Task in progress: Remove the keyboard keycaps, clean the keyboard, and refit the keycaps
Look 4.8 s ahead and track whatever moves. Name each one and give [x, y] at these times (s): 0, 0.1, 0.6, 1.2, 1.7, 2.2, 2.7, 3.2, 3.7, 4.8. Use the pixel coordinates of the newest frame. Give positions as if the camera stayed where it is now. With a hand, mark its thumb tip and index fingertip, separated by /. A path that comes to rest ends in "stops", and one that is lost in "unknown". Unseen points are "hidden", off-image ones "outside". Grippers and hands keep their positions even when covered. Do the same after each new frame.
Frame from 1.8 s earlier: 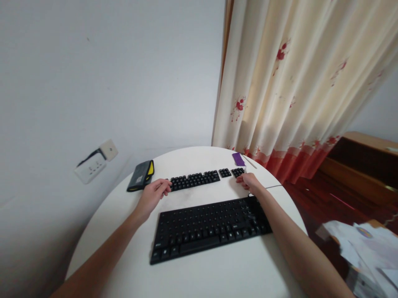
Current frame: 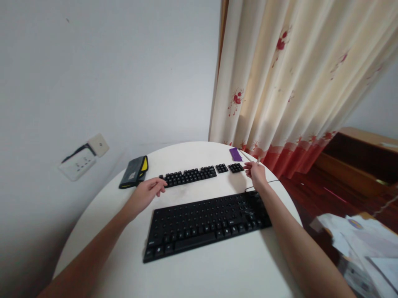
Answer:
wire keycap puller with black handle: [253, 166] [258, 165] [240, 174] [199, 226] [195, 237] [188, 236] [197, 233] [193, 239] [184, 241] [195, 228]
left hand: [166, 184]/[166, 187] [163, 188]/[163, 191] [166, 217]/[161, 218] [184, 216]/[181, 217] [185, 217]/[179, 220] stops
right hand: [251, 163]/[246, 165] [258, 160]/[251, 161] [243, 164]/[231, 171] [193, 228]/[191, 231] [191, 239]/[188, 242] [183, 238]/[180, 251] [191, 237]/[189, 244] [186, 242]/[184, 249] [178, 243]/[175, 256] [188, 230]/[189, 240]

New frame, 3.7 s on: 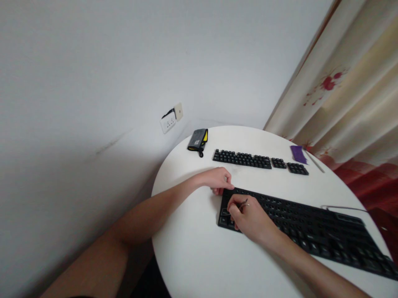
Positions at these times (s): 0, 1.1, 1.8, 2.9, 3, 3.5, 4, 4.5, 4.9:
wire keycap puller with black handle: [238, 208] [249, 202] [265, 195] [263, 197] [262, 196] [261, 198] stops
wide black keycap: [225, 214] hidden [247, 193] [217, 165] [217, 164] [218, 163] [217, 166] stops
left hand: [234, 190]/[228, 189] [235, 188]/[228, 188] [246, 197]/[249, 195] [214, 166]/[213, 164] [214, 165]/[213, 162] [216, 162]/[212, 157] [215, 164]/[216, 166] [214, 171]/[216, 166] [213, 171]/[208, 167]
right hand: [232, 206]/[229, 215] [243, 201]/[242, 209] [257, 190]/[254, 198] [254, 193]/[252, 201] [254, 194]/[252, 202] [253, 193]/[250, 202] stops

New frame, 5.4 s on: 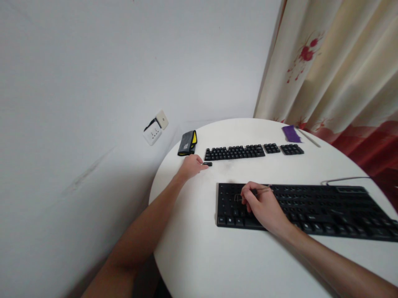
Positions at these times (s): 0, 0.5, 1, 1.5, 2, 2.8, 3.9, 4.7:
wire keycap puller with black handle: [253, 192] [253, 192] [253, 192] [253, 193] [254, 192] [246, 194] [238, 193] [255, 178]
left hand: [208, 168]/[202, 165] [208, 166]/[203, 165] [208, 165]/[203, 165] [208, 165]/[203, 165] [209, 165]/[203, 165] [226, 172]/[222, 174] [235, 183]/[233, 186] [242, 189]/[240, 183]
right hand: [244, 190]/[244, 199] [243, 191]/[243, 200] [243, 192]/[243, 200] [243, 191]/[243, 200] [243, 190]/[243, 199] [238, 198]/[236, 198] [234, 194]/[236, 205] [247, 178]/[243, 182]

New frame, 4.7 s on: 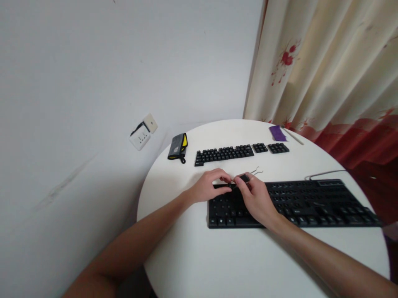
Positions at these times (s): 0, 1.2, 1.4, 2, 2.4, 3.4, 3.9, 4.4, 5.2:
wire keycap puller with black handle: [244, 178] [248, 175] [248, 176] [248, 176] [247, 177] [251, 172] [240, 192] [233, 202] [247, 174]
small black keycap: [231, 185] [206, 163] stops
left hand: [232, 190]/[230, 184] [212, 165]/[212, 163] [210, 168]/[210, 166] [208, 167]/[205, 155] [206, 166]/[203, 153] [225, 180]/[228, 179] [231, 192]/[231, 194] [229, 191]/[232, 194] [232, 184]/[233, 181]
right hand: [237, 178]/[233, 183] [240, 175]/[237, 185] [240, 176]/[238, 187] [239, 177]/[237, 188] [239, 178]/[237, 188] [243, 175]/[241, 183] [235, 199]/[236, 201] [231, 210]/[234, 215] [239, 175]/[238, 184]

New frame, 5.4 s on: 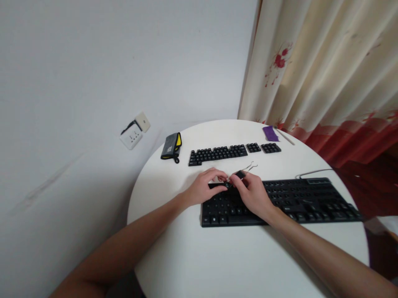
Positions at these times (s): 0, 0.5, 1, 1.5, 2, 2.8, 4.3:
wire keycap puller with black handle: [239, 175] [240, 174] [240, 174] [242, 172] [242, 173] [241, 174] [232, 198]
small black keycap: [228, 185] [228, 184] [230, 185] [205, 163] [202, 164] [202, 163] [205, 162]
left hand: [227, 188]/[226, 179] [227, 186]/[229, 185] [229, 188]/[232, 184] [210, 165]/[210, 162] [206, 167]/[205, 163] [203, 165]/[201, 153] [224, 186]/[227, 187]
right hand: [232, 176]/[230, 183] [233, 175]/[231, 183] [234, 175]/[235, 185] [234, 173]/[231, 182] [234, 174]/[231, 183] [234, 174]/[231, 184] [231, 208]/[240, 214]

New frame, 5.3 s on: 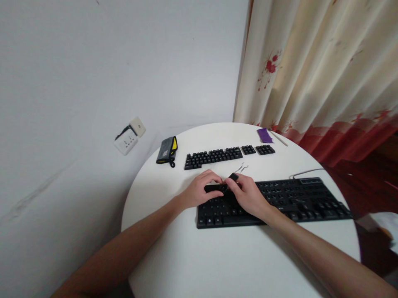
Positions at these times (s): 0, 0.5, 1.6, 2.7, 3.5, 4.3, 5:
wire keycap puller with black handle: [233, 177] [233, 177] [235, 177] [236, 176] [238, 174] [235, 177] [234, 192]
small black keycap: [223, 189] [224, 188] [226, 189] [203, 166] [203, 165] [202, 164] hidden
left hand: [223, 194]/[221, 185] [223, 190]/[222, 186] [225, 191]/[227, 186] [206, 169]/[206, 166] [205, 168]/[205, 156] [205, 166]/[205, 154] [213, 173]/[216, 172]
right hand: [227, 179]/[230, 190] [227, 179]/[224, 187] [229, 179]/[226, 187] [229, 177]/[226, 186] [231, 176]/[228, 186] [229, 179]/[227, 185] [230, 198]/[229, 205]

